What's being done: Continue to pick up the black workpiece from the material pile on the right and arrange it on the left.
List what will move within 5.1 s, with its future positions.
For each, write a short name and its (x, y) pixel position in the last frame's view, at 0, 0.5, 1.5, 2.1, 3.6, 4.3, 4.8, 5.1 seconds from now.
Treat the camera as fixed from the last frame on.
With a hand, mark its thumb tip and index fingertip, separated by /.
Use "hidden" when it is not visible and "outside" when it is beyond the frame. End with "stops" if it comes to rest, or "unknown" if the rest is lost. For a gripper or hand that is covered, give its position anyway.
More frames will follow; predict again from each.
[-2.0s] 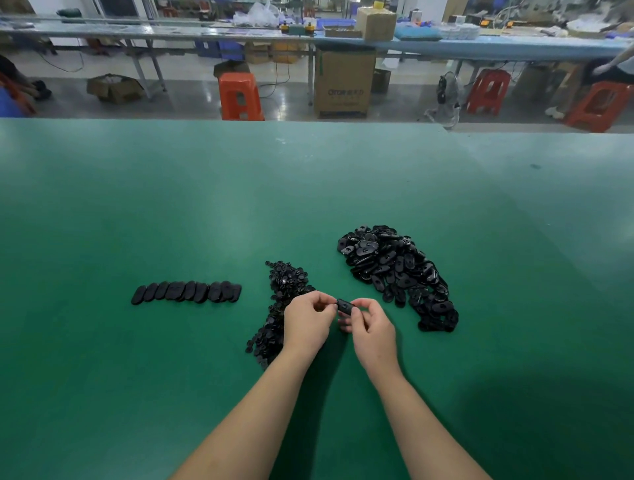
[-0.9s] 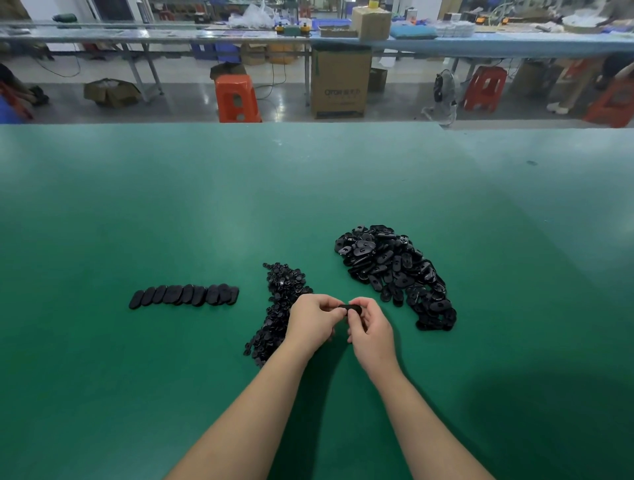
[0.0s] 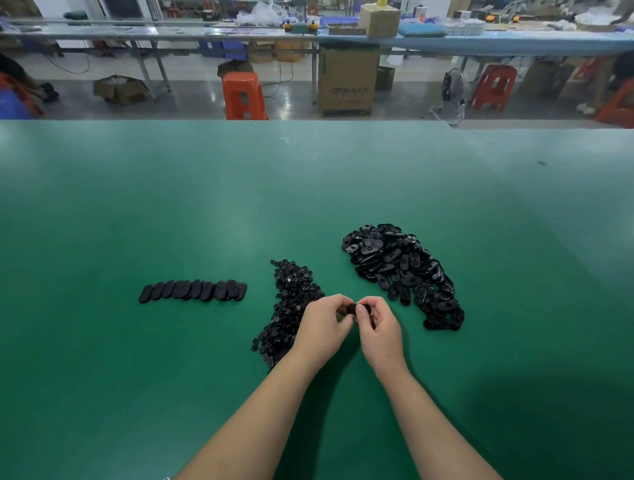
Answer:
black oval plastic workpiece: (358, 309) (249, 286) (170, 288) stops
left hand: (350, 312)/(354, 304) (252, 291)/(247, 285) (234, 297)/(238, 295) (262, 336)/(260, 326) (248, 305)/(249, 310) (274, 307)/(276, 311) (262, 296)/(264, 301) (259, 298)/(263, 299)
right hand: (358, 308)/(356, 308) (359, 307)/(359, 299) (359, 313)/(354, 304) (357, 314)/(351, 310) (357, 314)/(350, 313) (357, 314)/(350, 314) (357, 310)/(351, 309) (379, 282)/(380, 279)

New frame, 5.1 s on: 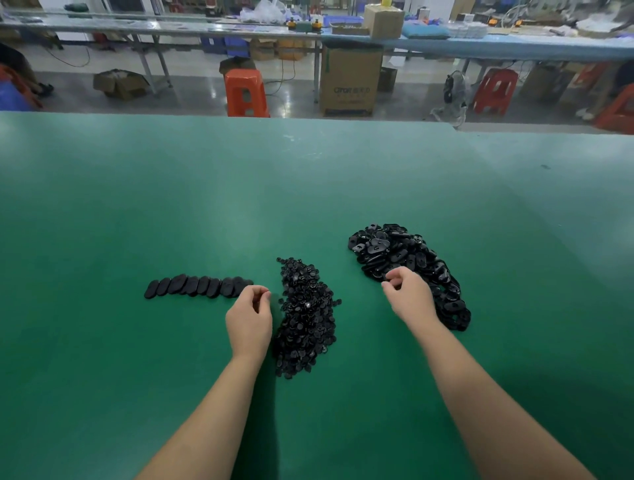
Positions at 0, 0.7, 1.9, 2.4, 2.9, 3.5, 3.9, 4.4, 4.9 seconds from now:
black oval plastic workpiece: hidden (390, 272) (356, 303) (355, 302) (359, 305) (361, 301) (364, 298) (362, 304) (359, 303)
left hand: (266, 296)/(270, 296) (266, 295)/(270, 292) (268, 297)/(273, 294) (291, 285)/(292, 277) (306, 288)/(310, 284) (346, 292)/(351, 294) (352, 299)/(356, 299) (348, 304)/(354, 304) (354, 300)/(350, 295)
right hand: (386, 281)/(387, 279) (392, 276)/(388, 268) (361, 307)/(358, 306) (360, 309)/(354, 301) (357, 307)/(359, 306) (356, 310)/(359, 302) (359, 308)/(358, 300) (367, 304)/(363, 304) (368, 304)/(363, 303)

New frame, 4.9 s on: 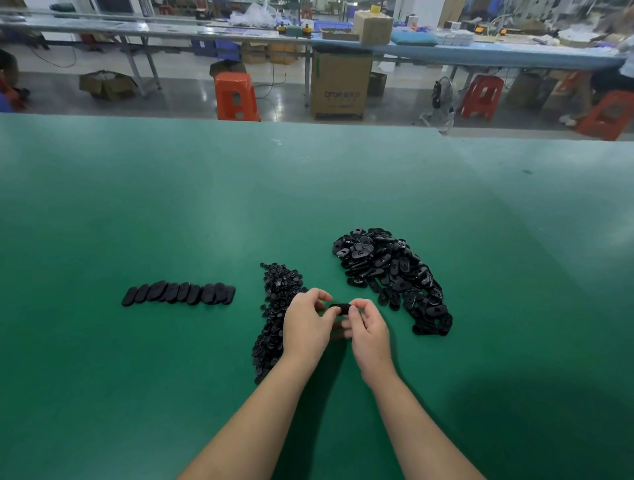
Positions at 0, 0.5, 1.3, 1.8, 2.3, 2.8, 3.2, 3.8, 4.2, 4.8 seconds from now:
black oval plastic workpiece: (342, 309) (340, 306) (339, 308) (341, 310) (342, 309) (345, 309) (329, 304) (195, 287) stops
left hand: (336, 306)/(333, 302) (339, 308)/(337, 308) (338, 309)/(336, 309) (336, 310)/(338, 310) (337, 311)/(338, 312) (336, 311)/(341, 304) (324, 309)/(324, 301) (198, 289)/(190, 296) (235, 296)/(236, 297) (261, 304)/(264, 306)

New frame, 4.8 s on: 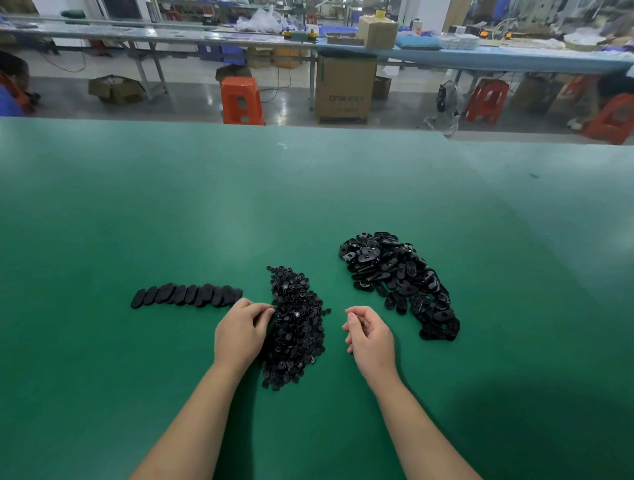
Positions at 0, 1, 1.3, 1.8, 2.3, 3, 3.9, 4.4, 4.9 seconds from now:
black oval plastic workpiece: hidden (356, 300) (360, 303) (360, 303) (351, 295) (342, 311) stops
left hand: (268, 307)/(271, 309) (265, 310)/(269, 312) (265, 312)/(268, 310) (268, 313)/(269, 314) (260, 305)/(263, 305) (258, 304)/(263, 302) (290, 300)/(293, 300) (330, 308)/(336, 310) (337, 311)/(334, 294)
right hand: (351, 317)/(344, 316) (357, 303)/(357, 299) (361, 304)/(367, 289) (363, 304)/(367, 296) (357, 294)/(354, 290) (336, 316)/(340, 306) (342, 316)/(340, 309) stops

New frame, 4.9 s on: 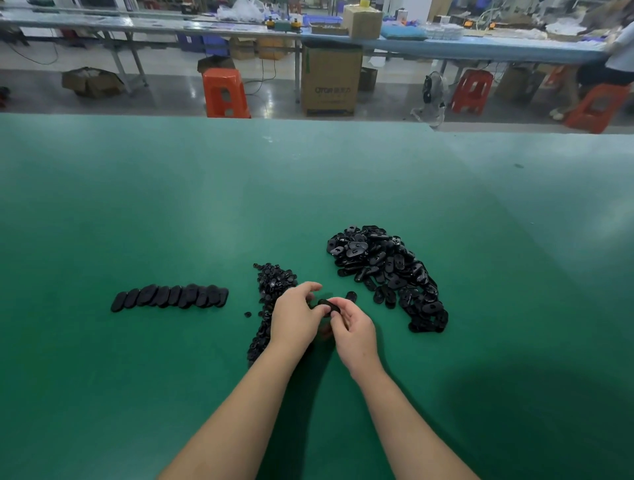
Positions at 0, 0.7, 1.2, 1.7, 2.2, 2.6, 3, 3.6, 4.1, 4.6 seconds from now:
black oval plastic workpiece: (329, 306) (328, 307) (333, 307) (326, 307) (127, 292) (130, 297) stops
left hand: (326, 307)/(323, 290) (322, 306)/(324, 307) (321, 301)/(326, 301) (318, 307)/(322, 299) (127, 297)/(121, 300) (128, 298)/(121, 296) (234, 302)/(237, 298) (244, 307)/(244, 312) (241, 311)/(240, 314) (230, 321)/(242, 309)
right hand: (334, 315)/(328, 302) (334, 311)/(326, 310) (334, 311)/(328, 307) (336, 307)/(328, 303) (333, 307)/(323, 310) (334, 313)/(321, 313) (333, 313)/(321, 312) (318, 317)/(310, 317) (341, 299)/(345, 296) (344, 301)/(341, 288)

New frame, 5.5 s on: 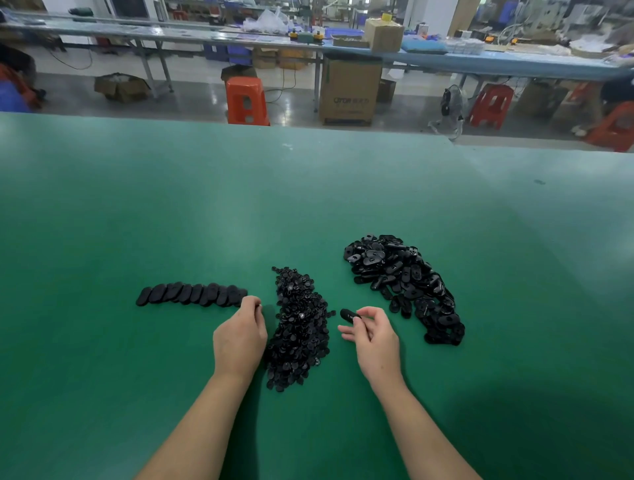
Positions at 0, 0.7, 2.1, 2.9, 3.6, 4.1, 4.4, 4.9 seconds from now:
left hand: (255, 311)/(257, 312) (255, 310)/(258, 302) (347, 317)/(351, 318) (353, 313)/(353, 314) (354, 313)/(354, 318) (355, 319)/(346, 319) (351, 318)/(349, 319) (349, 319)/(349, 320)

